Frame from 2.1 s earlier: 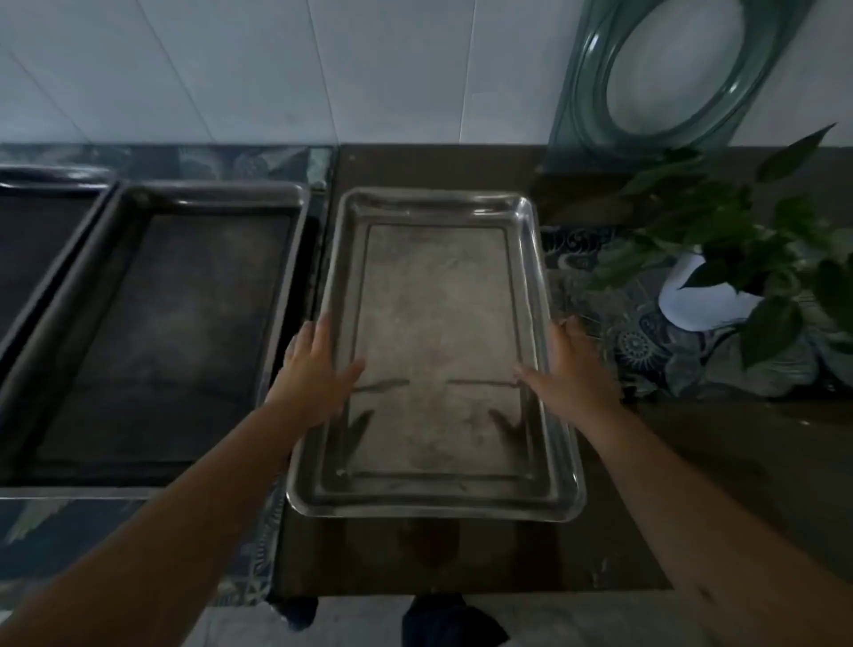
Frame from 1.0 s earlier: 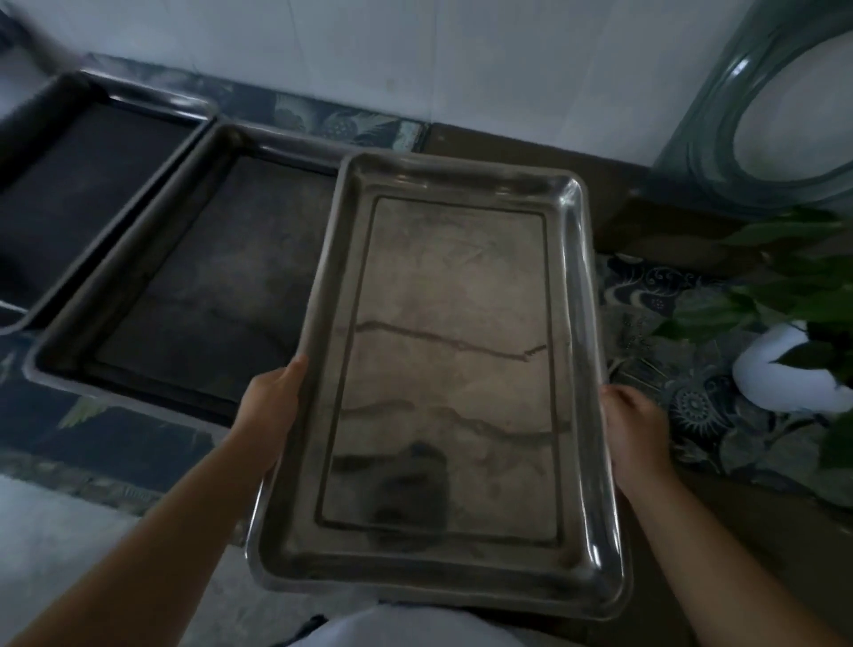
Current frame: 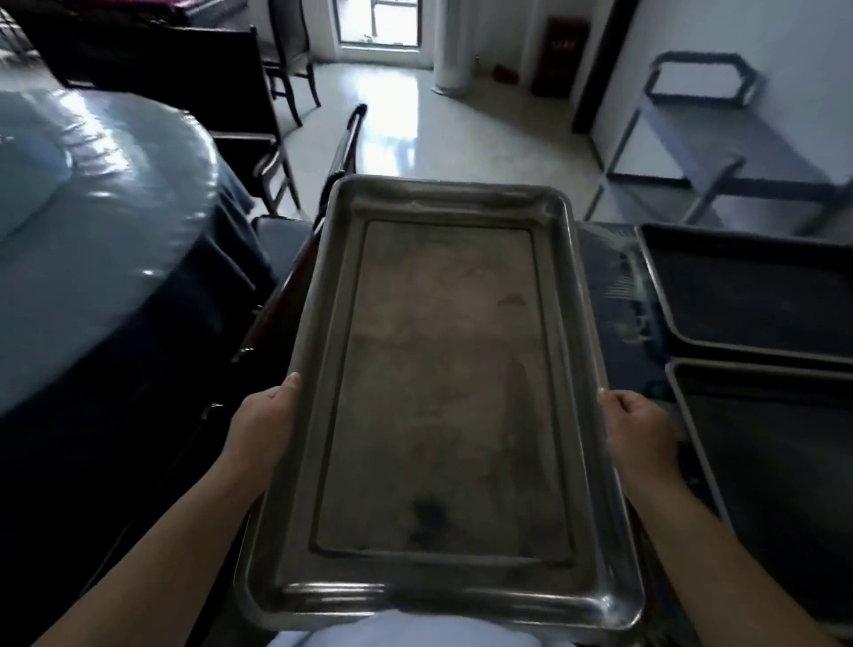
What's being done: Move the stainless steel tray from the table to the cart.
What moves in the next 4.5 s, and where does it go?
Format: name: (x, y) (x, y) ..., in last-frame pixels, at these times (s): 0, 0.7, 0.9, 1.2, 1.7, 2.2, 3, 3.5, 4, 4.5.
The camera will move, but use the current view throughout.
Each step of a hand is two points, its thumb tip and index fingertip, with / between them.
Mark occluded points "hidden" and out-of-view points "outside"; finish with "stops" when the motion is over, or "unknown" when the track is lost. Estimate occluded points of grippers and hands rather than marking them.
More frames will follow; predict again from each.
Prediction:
shiny shallow steel tray: (443, 387) (439, 314) (459, 272) (470, 229) (484, 161) (525, 124) (617, 122) (645, 140) (669, 152) (667, 151)
left hand: (294, 371)/(321, 400) (334, 275)/(350, 296) (368, 224)/(381, 248) (391, 182)/(403, 201) (418, 99)/(422, 121) (475, 63)/(476, 79) (596, 53)/(587, 66) (631, 76)/(624, 87) (653, 86)/(642, 98) (651, 90)/(647, 94)
right hand: (602, 389)/(596, 417) (557, 293)/(549, 305) (573, 239)/(566, 254) (570, 196)/(565, 209) (561, 129)/(553, 137) (597, 99)/(590, 106) (650, 107)/(641, 111) (677, 126)/(661, 125) (719, 140)/(706, 146) (725, 142)/(712, 147)

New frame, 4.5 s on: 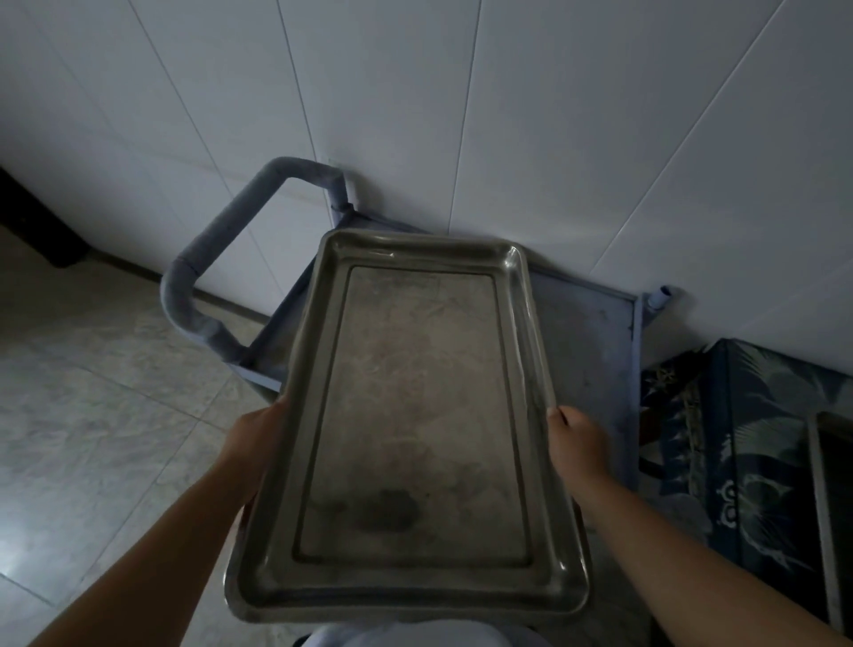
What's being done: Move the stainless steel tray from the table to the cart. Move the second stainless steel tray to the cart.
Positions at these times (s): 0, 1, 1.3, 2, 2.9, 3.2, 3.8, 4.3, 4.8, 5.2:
shiny shallow steel tray: (416, 411) (407, 382) (415, 383) (437, 338) (477, 309) stops
left hand: (293, 405)/(293, 413) (334, 443)/(366, 452) (362, 449)/(389, 455) (503, 442)/(499, 450) (451, 454)/(441, 370) (401, 494)/(407, 390) outside unknown
right hand: (552, 409)/(546, 432) (521, 316)/(531, 332) (615, 411)/(628, 430) (620, 386)/(614, 390) (493, 479)/(553, 410) (433, 536)/(520, 474) outside unknown

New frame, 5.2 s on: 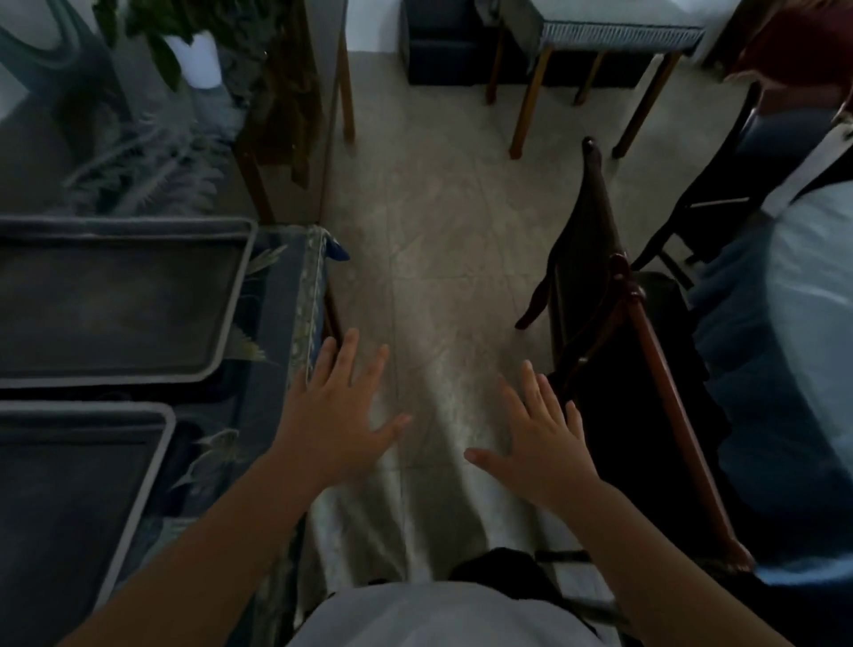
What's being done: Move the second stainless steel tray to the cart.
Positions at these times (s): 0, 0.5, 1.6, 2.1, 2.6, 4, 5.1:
dark deep steel tray: (100, 304) (100, 304) (110, 300) (145, 307) (177, 313) (189, 296) (523, 553)
left hand: (409, 412)/(382, 339) (399, 247)/(367, 216) (177, 322)/(120, 360) (186, 341)/(156, 384) (131, 361)/(166, 376) (177, 338)/(193, 329) (739, 504)/(695, 478)
right hand: (467, 447)/(503, 370) (447, 255)/(458, 210) (211, 239)/(171, 213) (196, 213)/(202, 221) (193, 210)/(209, 225) (167, 169)/(185, 178) (353, 518)/(382, 489)

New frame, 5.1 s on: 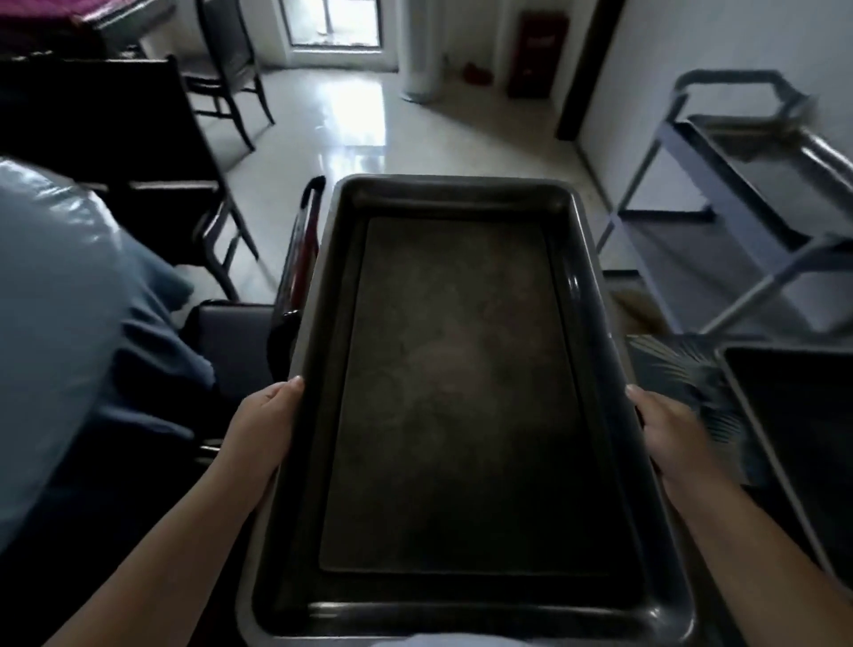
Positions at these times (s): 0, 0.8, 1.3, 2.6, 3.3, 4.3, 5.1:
dark deep steel tray: (460, 394) (475, 211) (516, 155) (625, 206) (655, 257) (656, 241) (672, 237)
left hand: (299, 379)/(320, 404) (373, 202)/(392, 213) (448, 113)/(451, 128) (610, 170)/(600, 177) (627, 221)/(621, 227) (611, 231)/(612, 235) (634, 253)/(637, 256)
right hand: (627, 389)/(609, 409) (574, 196)/(561, 211) (601, 175)/(588, 185) (660, 251)/(642, 252) (683, 298)/(672, 304) (649, 300)/(647, 304) (655, 294)/(655, 297)

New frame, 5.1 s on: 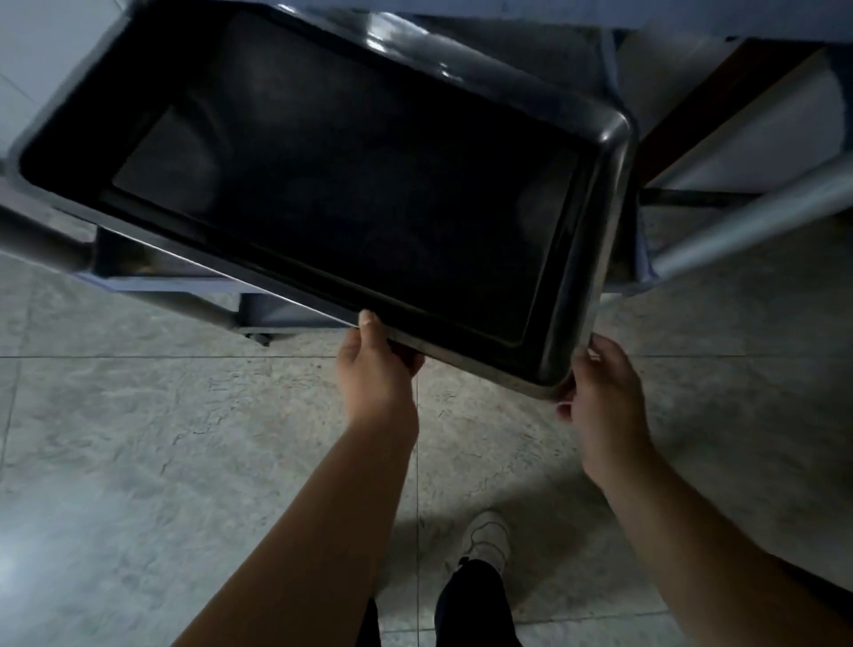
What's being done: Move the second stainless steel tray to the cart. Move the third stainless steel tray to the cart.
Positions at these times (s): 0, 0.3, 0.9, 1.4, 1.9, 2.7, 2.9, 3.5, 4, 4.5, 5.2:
dark deep steel tray: (349, 180) (352, 144) (372, 123) (733, 208) stops
left hand: (367, 315)/(396, 321) (421, 268)/(428, 276) (458, 233)/(461, 261) (456, 480)/(283, 209) unknown
right hand: (581, 339)/(570, 330) (609, 258)/(595, 262) (615, 228)/(599, 241) (503, 492)/(591, 266) unknown

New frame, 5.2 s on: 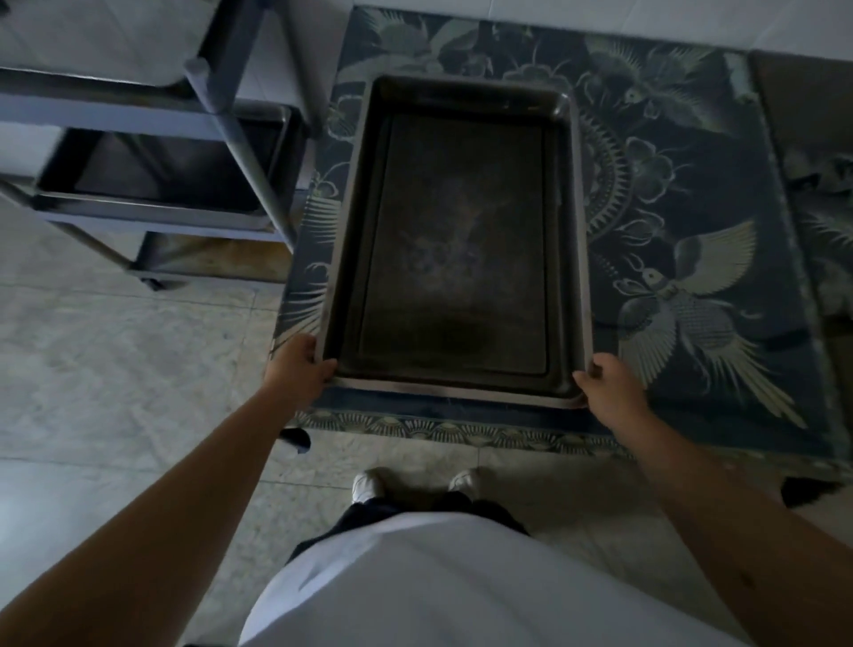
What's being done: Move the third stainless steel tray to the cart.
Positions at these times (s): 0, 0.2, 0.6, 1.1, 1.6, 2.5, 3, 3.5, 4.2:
dark deep steel tray: (460, 243) (460, 274) (457, 279) (385, 324) (109, 547) outside outside outside (66, 358)
left hand: (332, 364)/(324, 356) (327, 399)/(326, 401) (334, 289)/(340, 302) (223, 390)/(245, 423) outside outside outside outside outside
right hand: (577, 371)/(586, 378) (578, 402)/(596, 424) (589, 310)/(582, 337) (542, 317)/(555, 357) (205, 398)/(253, 417) outside outside outside (159, 356)/(150, 374)

